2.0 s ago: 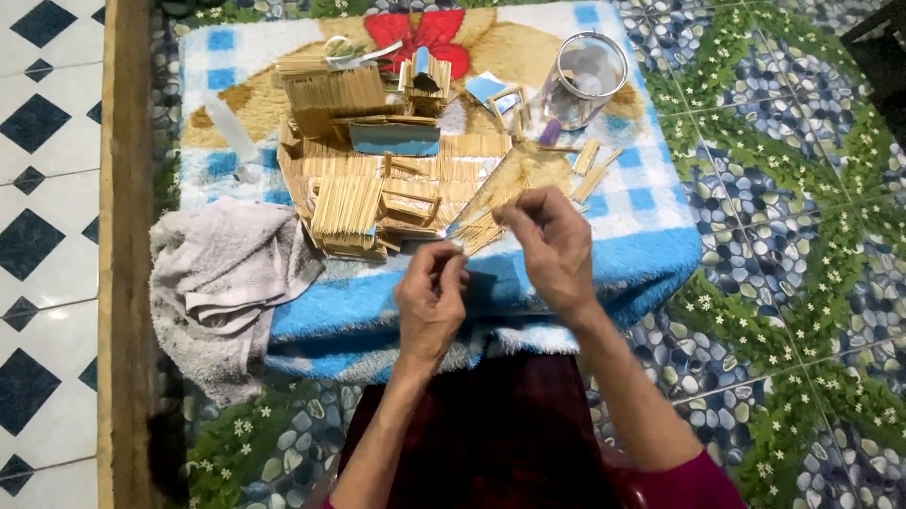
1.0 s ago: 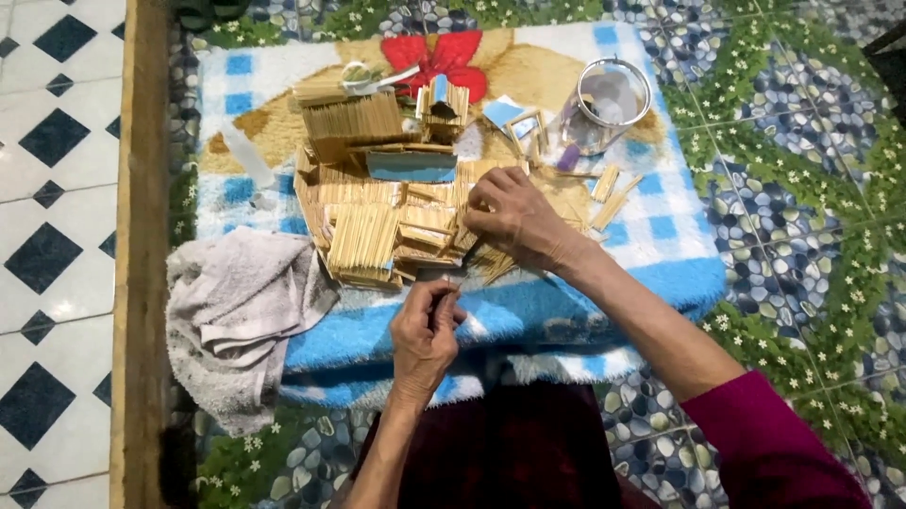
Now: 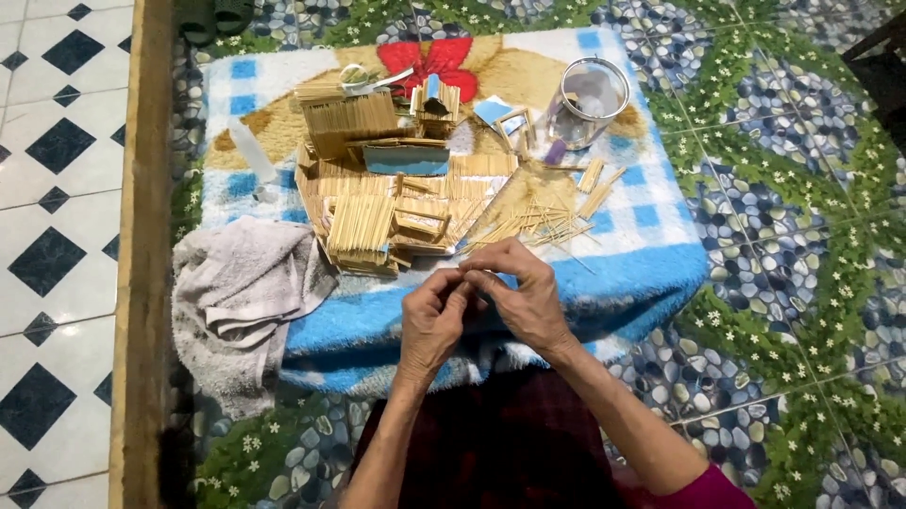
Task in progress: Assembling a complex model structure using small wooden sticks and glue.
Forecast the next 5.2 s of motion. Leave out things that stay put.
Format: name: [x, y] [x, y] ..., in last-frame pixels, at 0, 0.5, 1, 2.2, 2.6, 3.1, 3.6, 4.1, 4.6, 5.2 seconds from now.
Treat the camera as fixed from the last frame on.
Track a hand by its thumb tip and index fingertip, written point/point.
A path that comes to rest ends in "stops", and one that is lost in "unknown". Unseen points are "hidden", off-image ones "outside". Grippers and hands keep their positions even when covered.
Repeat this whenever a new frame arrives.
left hand: [473, 282]/[479, 281] [439, 272]/[441, 261] [448, 280]/[449, 268] [451, 278]/[450, 264] [454, 280]/[452, 268] stops
right hand: [461, 273]/[461, 265] [500, 268]/[502, 263] [485, 215]/[485, 218] [526, 207]/[508, 200] [595, 251]/[564, 243] [493, 223]/[477, 229] [493, 223]/[479, 238] [479, 236]/[466, 225] [462, 234]/[455, 217] [520, 243]/[514, 227]

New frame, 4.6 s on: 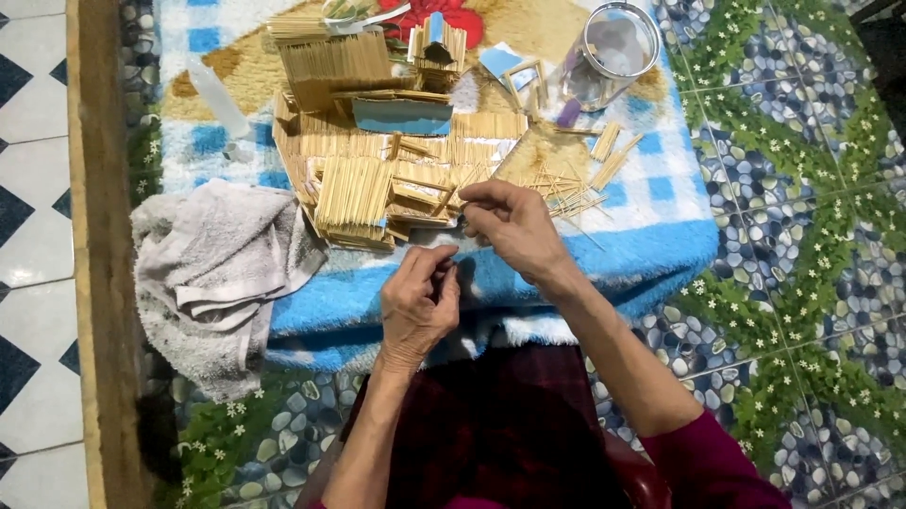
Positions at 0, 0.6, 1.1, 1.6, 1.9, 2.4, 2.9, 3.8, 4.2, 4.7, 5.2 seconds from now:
thin wooden stick: hidden hidden hidden hidden hidden hidden hidden [517, 239] [512, 228] [470, 192] [458, 192]
left hand: [455, 266]/[459, 252] [459, 268]/[461, 256] [536, 233]/[530, 215] [535, 222]/[530, 221] [541, 215]/[538, 215] [533, 227]/[531, 232] [517, 242]/[514, 244] [497, 240]/[493, 248] [463, 247]/[466, 253] stops
right hand: [468, 214]/[459, 194] [536, 228]/[529, 209] [604, 247]/[604, 229] [615, 243]/[612, 234] [608, 245]/[608, 234] [593, 250]/[595, 241] [567, 244]/[566, 234] [529, 219]/[530, 223] [522, 221]/[522, 226] [485, 176]/[489, 181] [471, 167]/[471, 181]

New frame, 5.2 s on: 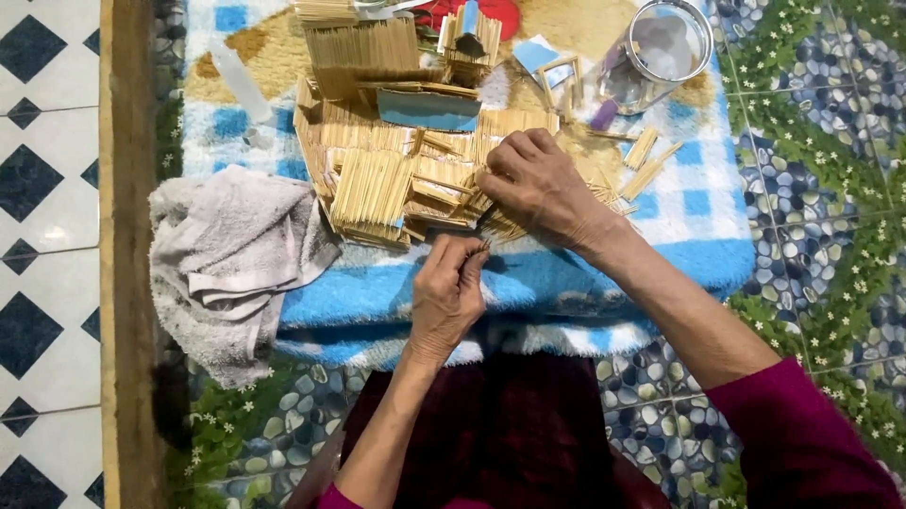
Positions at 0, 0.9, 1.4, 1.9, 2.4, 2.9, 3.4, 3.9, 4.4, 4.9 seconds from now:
right hand: [493, 170]/[492, 184] [482, 253]/[484, 244] [519, 250]/[525, 252] [527, 194]/[530, 201] [502, 188]/[504, 190] [543, 195]/[536, 200] [482, 256]/[480, 251] [534, 232]/[535, 235] [510, 253]/[515, 252] [528, 240]/[525, 239]

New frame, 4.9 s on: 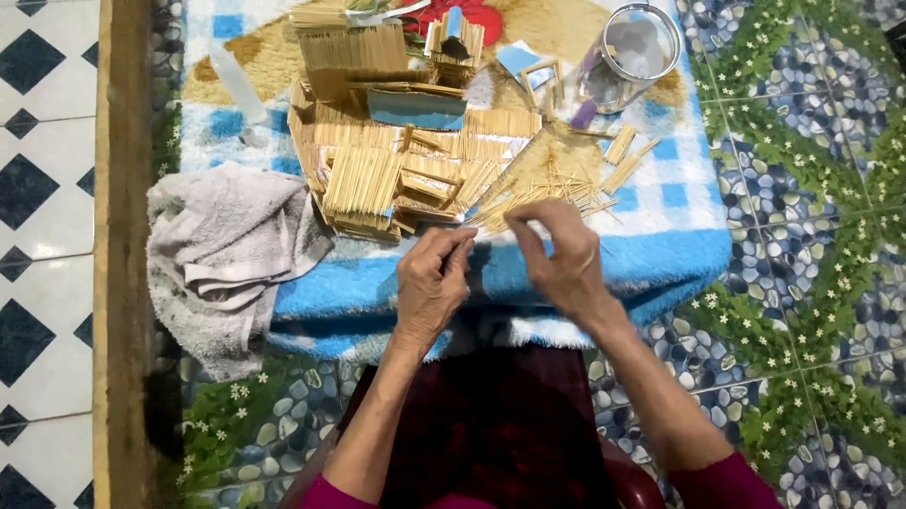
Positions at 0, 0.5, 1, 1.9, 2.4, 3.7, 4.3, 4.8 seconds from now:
small bunch of wooden sticks: hidden hidden hidden hidden hidden [550, 187] [473, 233] [463, 235]
left hand: [468, 239]/[477, 231] [470, 236]/[476, 230] [468, 236]/[475, 227] [589, 255]/[597, 207] [528, 224]/[517, 199] [549, 197]/[544, 202] [464, 246]/[461, 254] [456, 245]/[457, 253]
right hand: [512, 223]/[508, 222] [471, 177]/[484, 180] [509, 174]/[502, 171] [615, 230]/[616, 232] [636, 224]/[636, 231] [609, 233]/[614, 235] [544, 179]/[546, 176] [500, 161]/[506, 157]

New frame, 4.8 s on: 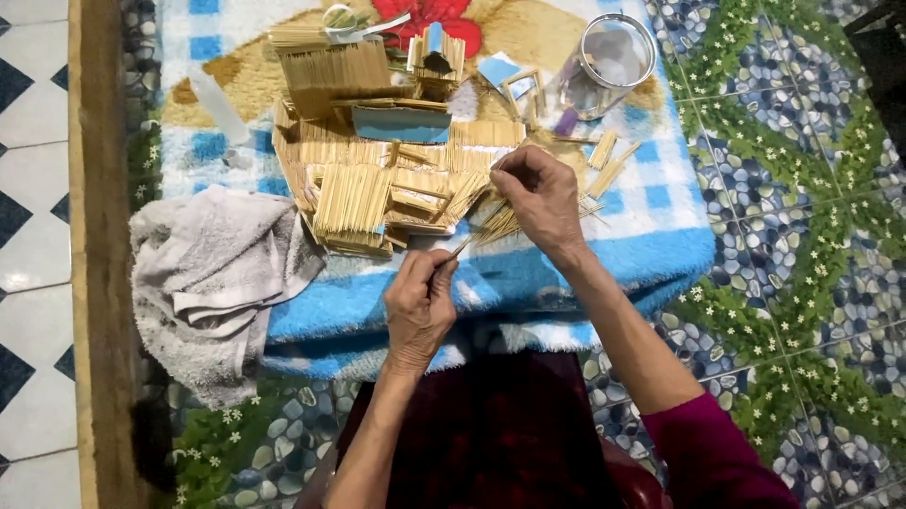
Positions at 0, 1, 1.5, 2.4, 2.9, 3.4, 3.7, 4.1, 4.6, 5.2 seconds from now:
small bunch of wooden sticks: [460, 247] [459, 247] [462, 248] [471, 242] [468, 237] [474, 241] [475, 238] [467, 240] [455, 234] [450, 231]
thin wooden stick: hidden hidden hidden hidden hidden [479, 238] [498, 237] [496, 220] [494, 200] [492, 178]
left hand: [454, 258]/[455, 266] [452, 258]/[454, 266] [454, 259]/[455, 267] [472, 249]/[473, 251] [466, 253]/[473, 249] [463, 249]/[471, 248] [475, 248]/[470, 253] [469, 248]/[468, 248] [455, 244]/[454, 248] [440, 240]/[442, 246]
right hand: [492, 172]/[497, 168] [486, 173]/[477, 172] [463, 197]/[469, 195] [487, 248]/[479, 232] [479, 237]/[479, 242] [487, 226]/[487, 232] [512, 220]/[513, 229] [508, 258]/[513, 266] [516, 252]/[525, 260] [508, 176]/[511, 180]

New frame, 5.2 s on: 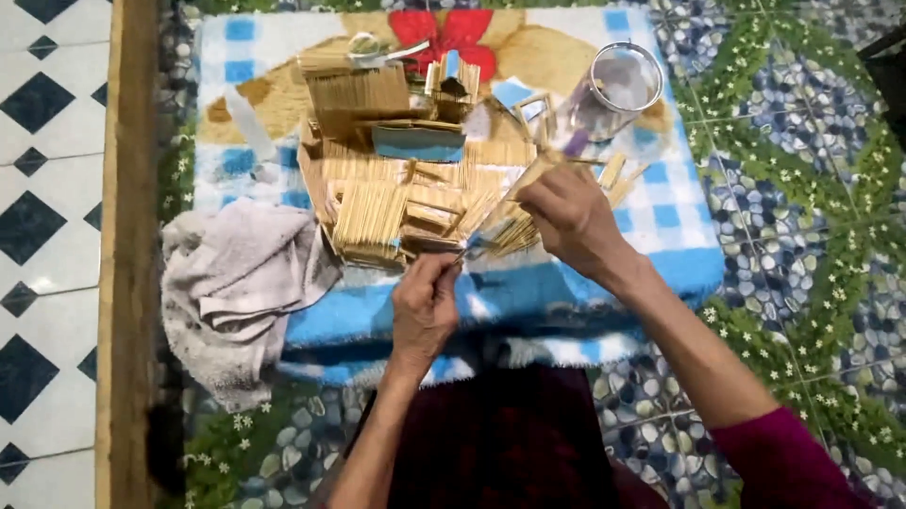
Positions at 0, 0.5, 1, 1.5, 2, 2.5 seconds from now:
thin wooden stick: [507, 202] [473, 214] hidden hidden hidden hidden
right hand: [522, 201]/[525, 204] [485, 196]/[491, 208] [512, 197]/[509, 198] [540, 222]/[528, 225] [520, 206]/[519, 216] [504, 230]/[498, 227]

